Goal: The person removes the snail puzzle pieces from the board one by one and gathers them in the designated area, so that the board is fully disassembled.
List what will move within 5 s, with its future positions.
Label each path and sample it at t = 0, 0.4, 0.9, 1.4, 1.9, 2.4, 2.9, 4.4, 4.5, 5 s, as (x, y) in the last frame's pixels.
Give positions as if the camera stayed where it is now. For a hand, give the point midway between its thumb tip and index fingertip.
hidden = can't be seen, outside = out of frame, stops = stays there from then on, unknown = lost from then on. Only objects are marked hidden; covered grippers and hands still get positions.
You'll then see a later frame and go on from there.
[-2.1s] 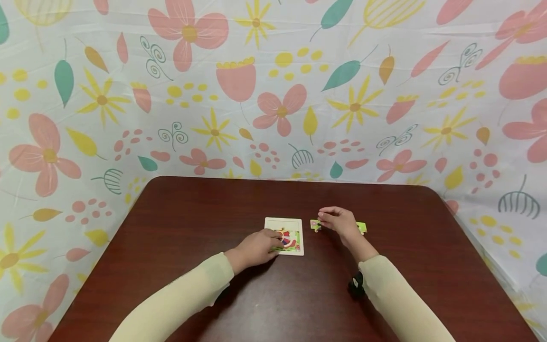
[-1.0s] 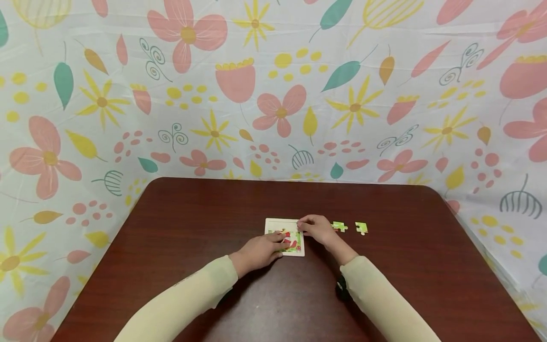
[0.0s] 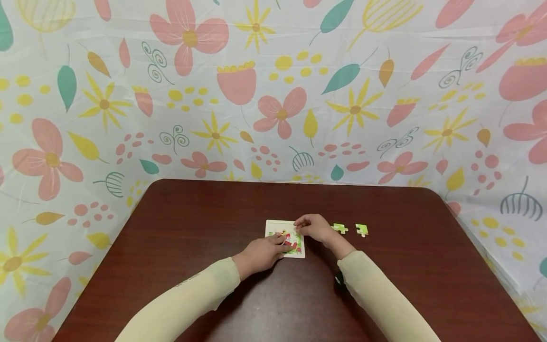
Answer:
green, white and red puzzle piece: (295, 238) (295, 238) (295, 238) (295, 237) (295, 237) (294, 237) (313, 235) (367, 242) (368, 243) (370, 248)
right hand: (304, 229) (304, 229) (305, 231) (305, 231) (305, 230) (305, 230) (324, 227) (379, 235) (380, 236) (381, 243)

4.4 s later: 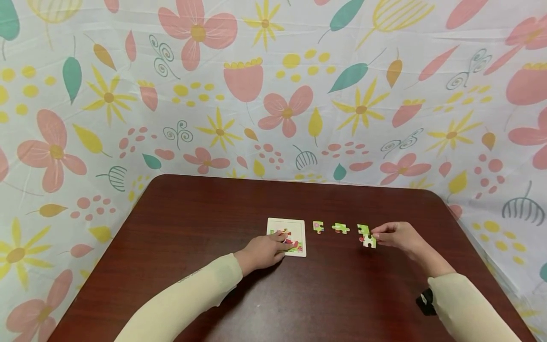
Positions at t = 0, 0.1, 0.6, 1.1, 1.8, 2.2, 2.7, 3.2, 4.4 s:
right hand: (381, 235) (382, 237) (383, 243) (379, 241) (376, 241) (376, 241) (377, 242) (377, 242) (336, 224)

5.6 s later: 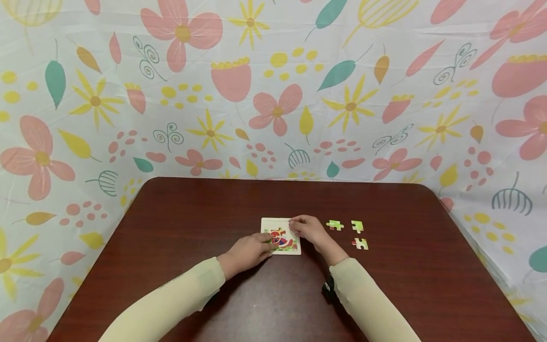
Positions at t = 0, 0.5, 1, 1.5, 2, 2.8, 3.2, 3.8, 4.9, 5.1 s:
purple, red and yellow puzzle piece: (280, 236) (280, 236) (281, 236) (281, 236) (281, 236) (281, 237) (281, 236) (281, 235) (304, 236) (312, 236)
right hand: (299, 223) (294, 228) (292, 228) (292, 229) (291, 230) (291, 229) (291, 228) (292, 226) (316, 229) (324, 229)

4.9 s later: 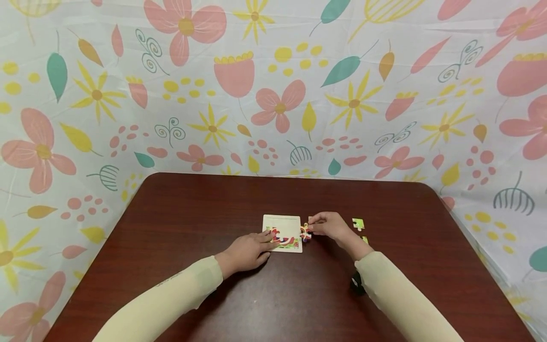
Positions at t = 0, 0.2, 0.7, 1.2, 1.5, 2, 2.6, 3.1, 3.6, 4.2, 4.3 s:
purple, red and yellow puzzle piece: (305, 233) (314, 233) (330, 234) (336, 237) stops
right hand: (317, 226) (325, 227) (341, 229) (347, 233) (350, 233) (350, 233) (349, 233) (348, 232) (321, 221) (292, 223) (291, 223)

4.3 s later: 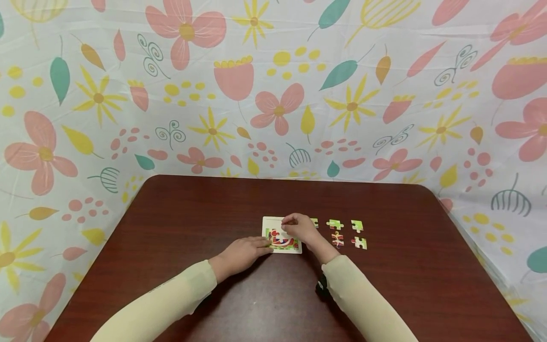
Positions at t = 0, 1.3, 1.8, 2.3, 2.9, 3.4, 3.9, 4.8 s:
green puzzle piece with red patch: (271, 233) (271, 234) (271, 233) (272, 232) (271, 231) (279, 230) (299, 232) (313, 237)
right hand: (291, 225) (282, 228) (282, 228) (283, 228) (284, 226) (292, 224) (311, 227) (326, 233)

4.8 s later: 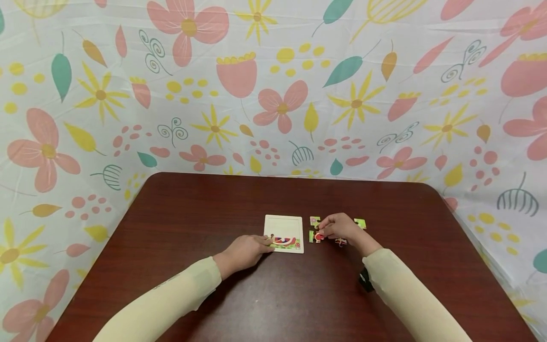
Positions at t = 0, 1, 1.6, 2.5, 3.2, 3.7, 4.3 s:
left hand: (278, 250) (278, 250) (278, 250) (279, 250) (281, 249) (291, 251) (290, 250)
right hand: (329, 232) (331, 232) (331, 232) (332, 233) (331, 233) (323, 225) (311, 230)

